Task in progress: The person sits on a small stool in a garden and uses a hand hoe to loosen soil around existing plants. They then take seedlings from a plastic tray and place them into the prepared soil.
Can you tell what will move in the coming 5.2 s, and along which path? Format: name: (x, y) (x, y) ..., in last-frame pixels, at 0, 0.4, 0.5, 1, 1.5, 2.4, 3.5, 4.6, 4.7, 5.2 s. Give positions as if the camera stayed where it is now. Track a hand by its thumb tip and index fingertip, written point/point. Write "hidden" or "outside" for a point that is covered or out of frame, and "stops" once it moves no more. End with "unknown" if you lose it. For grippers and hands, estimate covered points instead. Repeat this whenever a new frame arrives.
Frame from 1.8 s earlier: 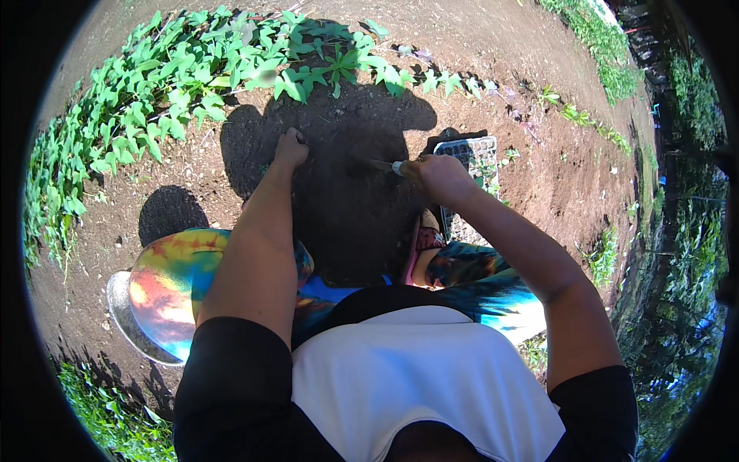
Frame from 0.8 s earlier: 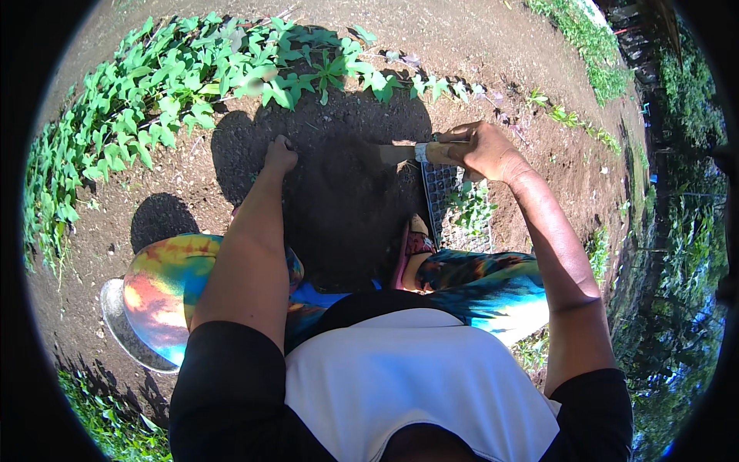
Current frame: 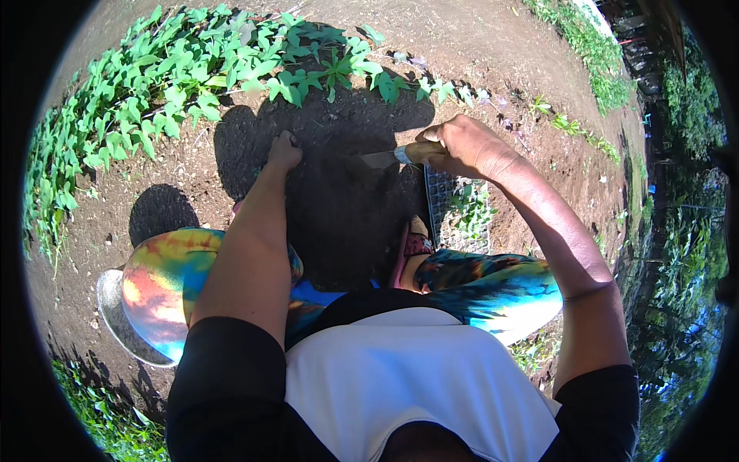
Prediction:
wooden-handled hand hoe: (401, 155) (360, 141) (368, 136) (398, 173) (404, 172) (458, 140) (454, 123) (452, 118) stops
left hand: (295, 151)/(291, 143) (298, 151)/(291, 142) (299, 151)/(291, 143) (299, 152)/(292, 143) (295, 151)/(290, 143) (324, 167)/(328, 157) (360, 204)/(353, 191) (369, 195)/(368, 180) (357, 194)/(358, 184) (358, 181)/(362, 176)
right hand: (428, 155)/(428, 149) (374, 135)/(375, 129) (385, 137)/(392, 130) (425, 178)/(422, 174) (431, 183)/(427, 167) (481, 143)/(483, 134) (462, 119)/(473, 119) (461, 109)/(470, 110) stops

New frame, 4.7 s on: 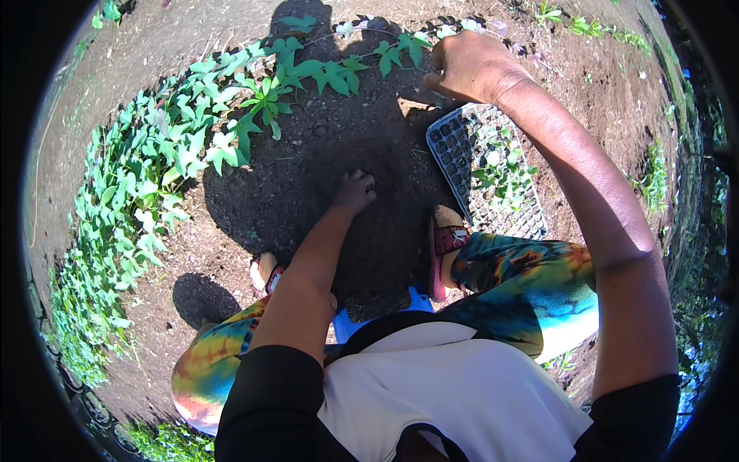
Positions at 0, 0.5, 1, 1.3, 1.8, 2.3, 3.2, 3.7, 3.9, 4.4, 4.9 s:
wooden-handled hand hoe: (425, 92) (427, 91) (423, 97) (419, 98) (421, 100) (422, 103) (461, 155) (389, 226) (392, 220) (415, 198) (396, 198)
left hand: (371, 195)/(369, 183) (365, 183)/(367, 176) (327, 180)/(330, 175) (347, 187)/(351, 177) (332, 168)/(330, 164) (306, 167)/(306, 181) (270, 188)/(266, 180) (286, 195)/(269, 181) (291, 191)/(276, 176) (315, 191)/(312, 181) (312, 180)/(311, 167)
right hand: (432, 77)/(446, 68) (434, 78)/(449, 68) (436, 83)/(441, 73) (437, 86)/(443, 75) (423, 86)/(440, 73) (433, 87)/(442, 66) (495, 162)/(496, 147) (408, 240)/(407, 229) (414, 230)/(409, 216) (430, 202)/(435, 187) (426, 196)/(415, 177)

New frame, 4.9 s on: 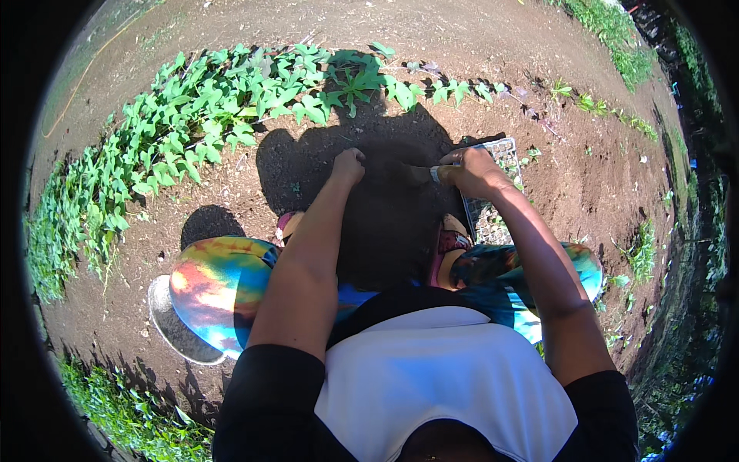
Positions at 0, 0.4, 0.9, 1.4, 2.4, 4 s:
wooden-handled hand hoe: (433, 174) (279, 130) (207, 177) (236, 132) (278, 102) (308, 126)
dirty gray bucket of compost: (174, 327) (179, 323) (184, 319) (185, 234) (231, 180) (231, 180)
left hand: (357, 166)/(359, 157) (229, 101)/(224, 84) (184, 254)/(159, 284) (246, 188)/(210, 178) (262, 170)/(237, 163) (262, 201)/(272, 193)
right hand: (455, 175)/(449, 164) (288, 131)/(286, 117) (202, 154)/(190, 146) (245, 106)/(240, 89) (288, 84)/(284, 73) (314, 122)/(319, 111)

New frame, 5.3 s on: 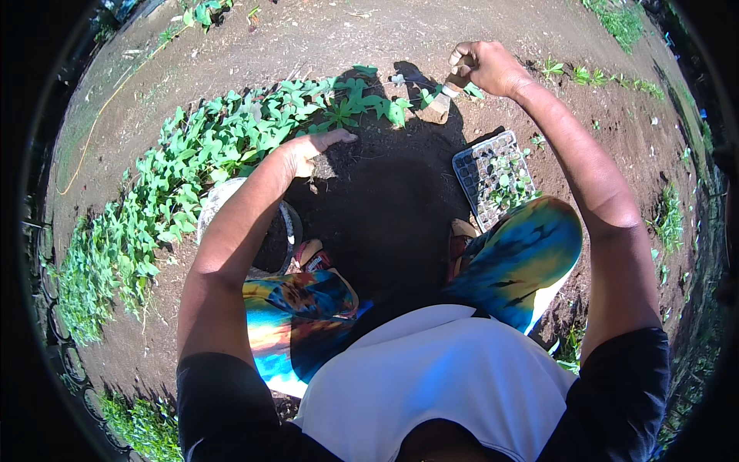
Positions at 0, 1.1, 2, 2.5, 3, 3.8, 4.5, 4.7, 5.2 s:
left hand: (351, 138)/(354, 146) (389, 220)/(400, 206) (382, 146)/(386, 137) (397, 125)/(398, 121) (402, 212)/(408, 200) (378, 189)/(380, 177) (380, 111)/(381, 106) (385, 178)/(387, 168) (400, 201)/(404, 188)
right hand: (461, 69)/(456, 63) (467, 83)/(468, 77) (458, 74)/(455, 69) (458, 71)/(457, 63) (468, 73)/(470, 71) (455, 68)/(455, 62) (459, 67)/(460, 66) (462, 67)/(463, 66) (468, 70)/(470, 70)

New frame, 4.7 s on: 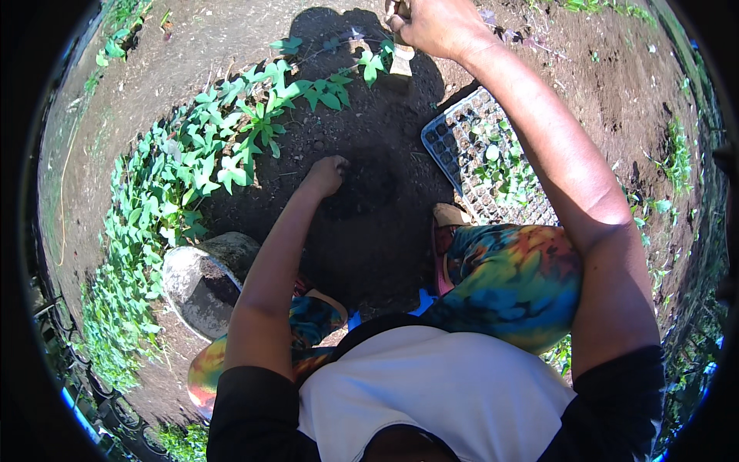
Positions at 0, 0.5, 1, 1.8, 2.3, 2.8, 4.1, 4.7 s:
left hand: (342, 173)/(343, 157) (369, 189)/(372, 173) (371, 191)/(369, 169) (358, 184)/(357, 169) (372, 167)/(370, 157) (350, 208)/(352, 197) (353, 209)/(366, 203) (386, 193)/(384, 183)
right hand: (402, 18)/(403, 16) (412, 21)/(417, 20) (413, 18)/(416, 17) (412, 19)/(420, 14) (411, 20)/(421, 16) (411, 17)/(419, 13) stops

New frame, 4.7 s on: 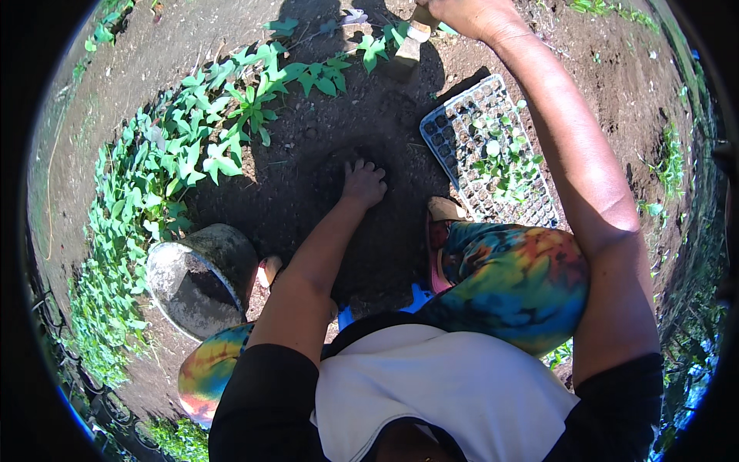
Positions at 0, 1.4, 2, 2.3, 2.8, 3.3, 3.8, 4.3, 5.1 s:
left hand: (379, 184)/(377, 173) (375, 190)/(367, 172) (349, 193)/(345, 167) (359, 203)/(372, 187) (347, 188)/(352, 175) (347, 205)/(354, 196) (355, 194)/(358, 170) (350, 192)/(356, 174) (340, 200)/(347, 185)

